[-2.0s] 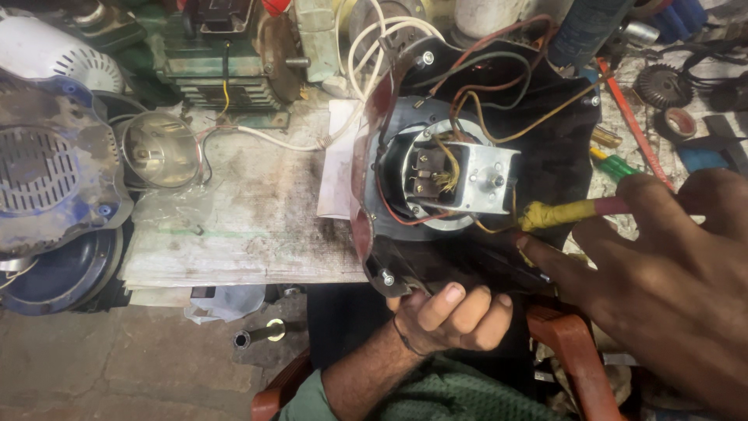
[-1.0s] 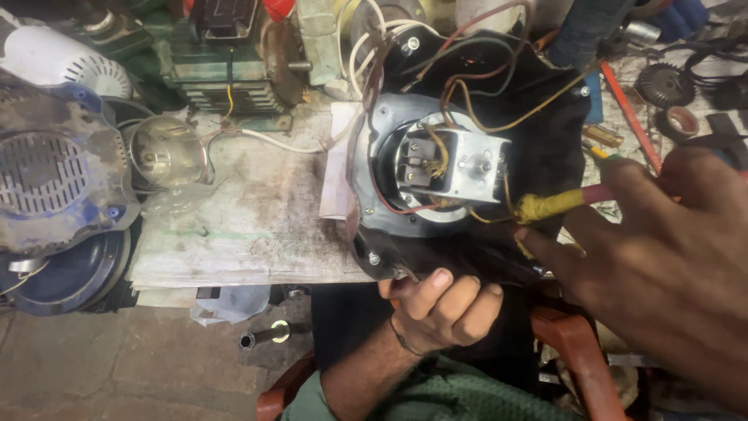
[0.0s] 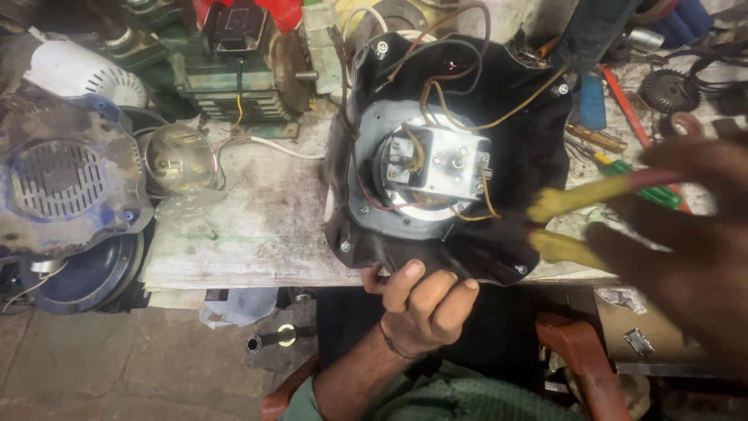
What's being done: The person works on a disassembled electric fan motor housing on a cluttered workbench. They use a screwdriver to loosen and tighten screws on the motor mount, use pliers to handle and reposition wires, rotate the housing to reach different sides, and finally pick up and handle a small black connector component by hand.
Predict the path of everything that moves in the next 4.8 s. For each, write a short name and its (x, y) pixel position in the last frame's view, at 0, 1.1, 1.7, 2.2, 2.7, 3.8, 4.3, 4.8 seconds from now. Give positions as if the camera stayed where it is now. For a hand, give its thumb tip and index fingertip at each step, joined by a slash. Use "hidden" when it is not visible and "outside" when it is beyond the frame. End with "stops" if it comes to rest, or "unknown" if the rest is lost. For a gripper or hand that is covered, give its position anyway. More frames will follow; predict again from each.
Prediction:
black motor housing with motor and wires: (446, 158) (447, 160) (448, 160) (445, 156) (446, 153) (424, 127) (409, 103) (409, 103)
pliers with yellow and red handles: (538, 225) (531, 241) (567, 245) (509, 238) (484, 231) (646, 208) (579, 249) (508, 264)
left hand: (468, 274)/(469, 287) (460, 279)/(462, 295) (464, 276)/(464, 294) (462, 271)/(455, 293) (464, 273)/(459, 293) (467, 238)/(433, 228) (439, 225)/(417, 186) (428, 247)/(439, 229)
right hand: (536, 318)/(531, 307) (625, 292)/(611, 274) (556, 322)/(534, 297) (658, 247)/(582, 249) (582, 270)/(543, 248) (551, 332)/(550, 315) (600, 308)/(587, 268) (553, 302)/(536, 264)

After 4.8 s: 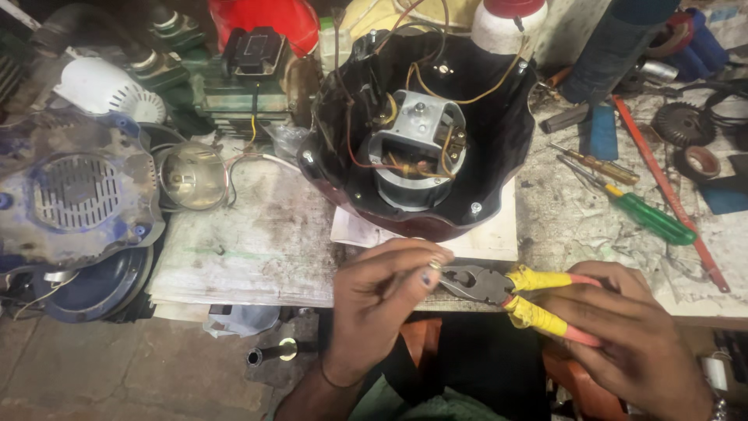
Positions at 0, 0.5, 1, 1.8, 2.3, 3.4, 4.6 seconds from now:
black motor housing with motor and wires: (417, 132) (417, 132) (417, 132) (422, 130) (421, 131) (426, 143) (479, 213)
pliers with yellow and red handles: (514, 292) (536, 290) (535, 292) (556, 294) (544, 295) (722, 247) (560, 267)
small metal screw: (436, 267) (446, 269) (449, 274) (463, 260) (454, 264) (547, 188) hidden
left hand: (432, 274)/(444, 257) (422, 269)/(438, 253) (428, 275)/(441, 268) (446, 173)/(450, 140) (455, 168)/(473, 110) (457, 253)/(416, 245) (510, 337)/(517, 331)
right hand: (560, 335)/(544, 295) (588, 337)/(564, 293) (589, 342)/(564, 297) (602, 347)/(588, 299) (594, 347)/(577, 301) (611, 352)/(588, 310) (659, 321)/(578, 270)

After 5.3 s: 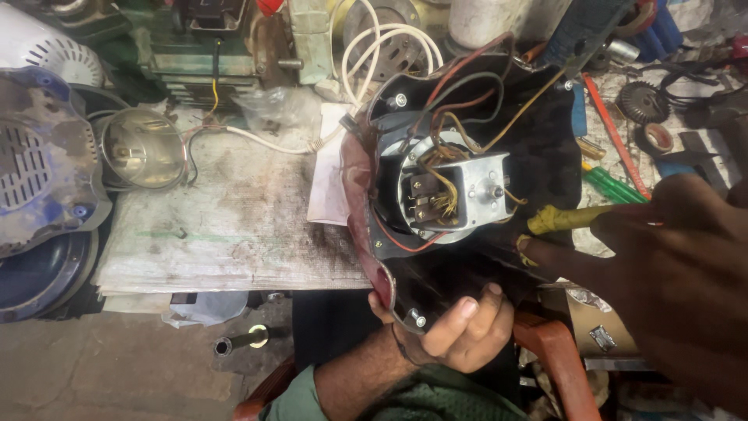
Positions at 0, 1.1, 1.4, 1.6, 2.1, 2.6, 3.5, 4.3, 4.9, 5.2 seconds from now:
black motor housing with motor and wires: (460, 185) (463, 187) (463, 185) (462, 185) (468, 192) (470, 192) (467, 181) (469, 170) (407, 127) (410, 118)
pliers with yellow and red handles: hidden (517, 237) (508, 232) (509, 234) (514, 256) (516, 254) (519, 237) (563, 180) (607, 178) (568, 185)
left hand: (492, 302)/(499, 294) (494, 321)/(494, 307) (490, 312)/(492, 304) (486, 308)/(490, 305) (484, 318)/(491, 310) (490, 321)/(491, 309) (481, 314)/(481, 307) (476, 297)/(476, 299) (435, 242)/(398, 251) (438, 234)/(401, 240)
right hand: (616, 276)/(542, 240) (620, 294)/(552, 238) (613, 297)/(540, 237) (623, 301)/(546, 240) (616, 305)/(552, 256) (613, 303)/(555, 254) (636, 286)/(566, 241) (504, 313)/(505, 316) (558, 275)/(554, 260) (609, 212)/(619, 188)

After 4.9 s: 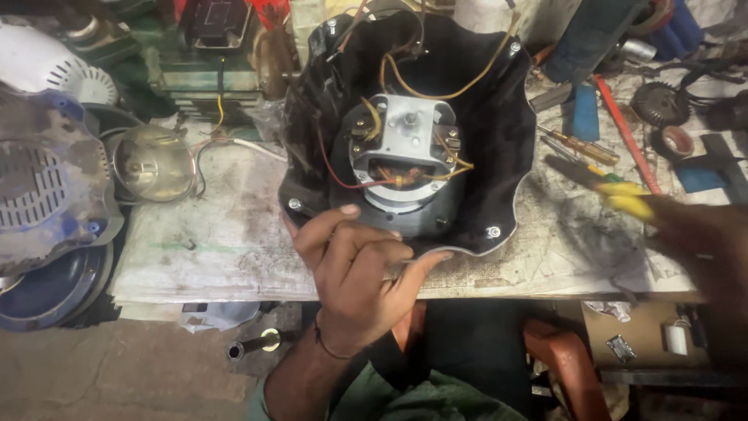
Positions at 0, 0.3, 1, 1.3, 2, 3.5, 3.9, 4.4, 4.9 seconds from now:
black motor housing with motor and wires: (409, 138) (411, 130) (439, 177) (441, 175) (442, 173) stops
pliers with yellow and red handles: (614, 193) (570, 202) stops
green-handled screwdriver: (611, 179) (611, 179) (642, 251) (586, 271) (573, 262) (555, 277) (556, 274) (553, 276) (551, 270)
left hand: (439, 254)/(400, 263) (441, 246)/(403, 253) (449, 290)/(452, 305) (449, 284)/(454, 300) (446, 276)/(455, 299) (442, 283)/(457, 300) (447, 278)/(455, 302) (449, 279)/(456, 300) (442, 278)/(458, 297)
right hand: (572, 283)/(567, 268) (626, 218)/(637, 193) (530, 332)/(527, 307) (598, 280)/(596, 253) (587, 278)/(623, 243) (551, 296)/(554, 278) (550, 291)/(553, 277) (548, 288)/(554, 273) (552, 281)/(618, 247)

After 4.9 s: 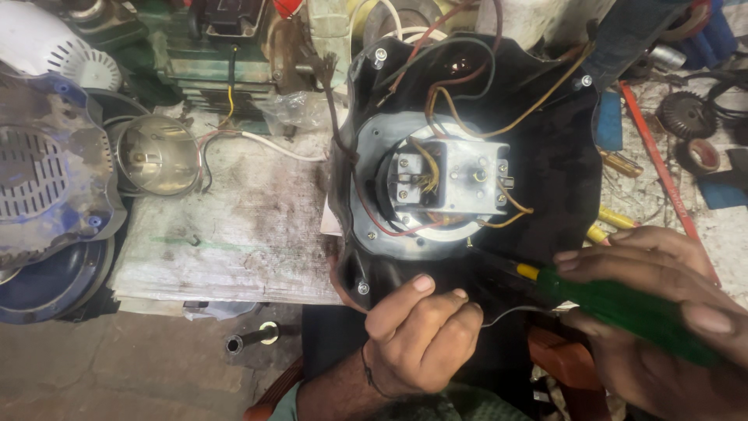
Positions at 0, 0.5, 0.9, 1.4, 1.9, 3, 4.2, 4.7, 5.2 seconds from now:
black motor housing with motor and wires: (464, 177) (462, 172) (462, 172) (455, 169) (453, 168) (420, 122) (426, 128) stops
green-handled screwdriver: (573, 288) (573, 276) (569, 271) (553, 265) (544, 257) (518, 143) (512, 156) (520, 156) (518, 153)
left hand: (456, 288)/(471, 309) (458, 279)/(471, 303) (459, 277)/(471, 303) (457, 281)/(469, 296) (456, 280)/(465, 296) (458, 233)/(422, 229) (493, 255)/(444, 275) (465, 253)/(435, 255) (394, 213)/(376, 179)
right hand: (570, 298)/(651, 272) (577, 296)/(688, 277) (561, 285)/(665, 251) (534, 289)/(616, 237) (542, 288)/(575, 226) (486, 180)/(518, 72) (482, 187)/(526, 89) (481, 188)/(538, 89) (487, 182)/(530, 86)

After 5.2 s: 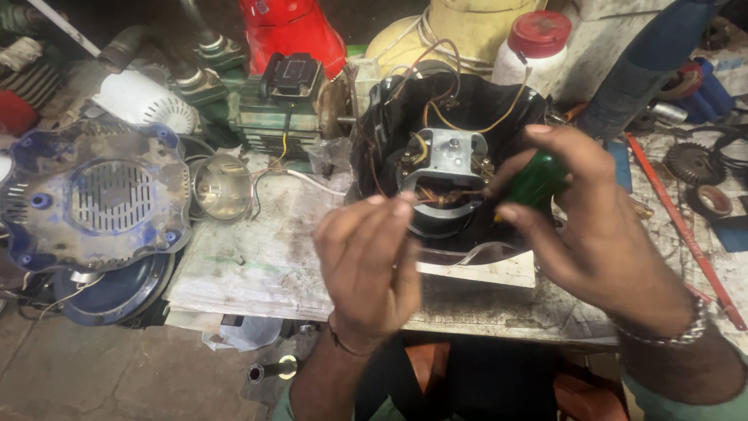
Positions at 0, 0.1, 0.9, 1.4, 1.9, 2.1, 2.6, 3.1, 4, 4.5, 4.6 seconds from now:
green-handled screwdriver: (526, 187) (527, 189) (523, 183) (523, 204) (515, 178) (514, 191) (518, 180) (505, 169) (517, 181) (509, 170) (515, 165)
left hand: (418, 236)/(403, 206) (464, 256)/(437, 225) (503, 268)/(513, 240) (509, 252)/(508, 238) (504, 252)/(512, 236) (504, 252)/(511, 234) (509, 249)/(508, 232) (506, 251)/(503, 234) (512, 255)/(502, 231) stops
right hand: (500, 213)/(531, 132) (506, 217)/(533, 140) (499, 213)/(511, 146) (512, 234)/(519, 167) (494, 205)/(519, 122) (476, 211)/(481, 144) (489, 207)/(505, 127) (472, 197)/(500, 113) (480, 214)/(479, 141) (480, 201)/(492, 120) (484, 192)/(508, 109)

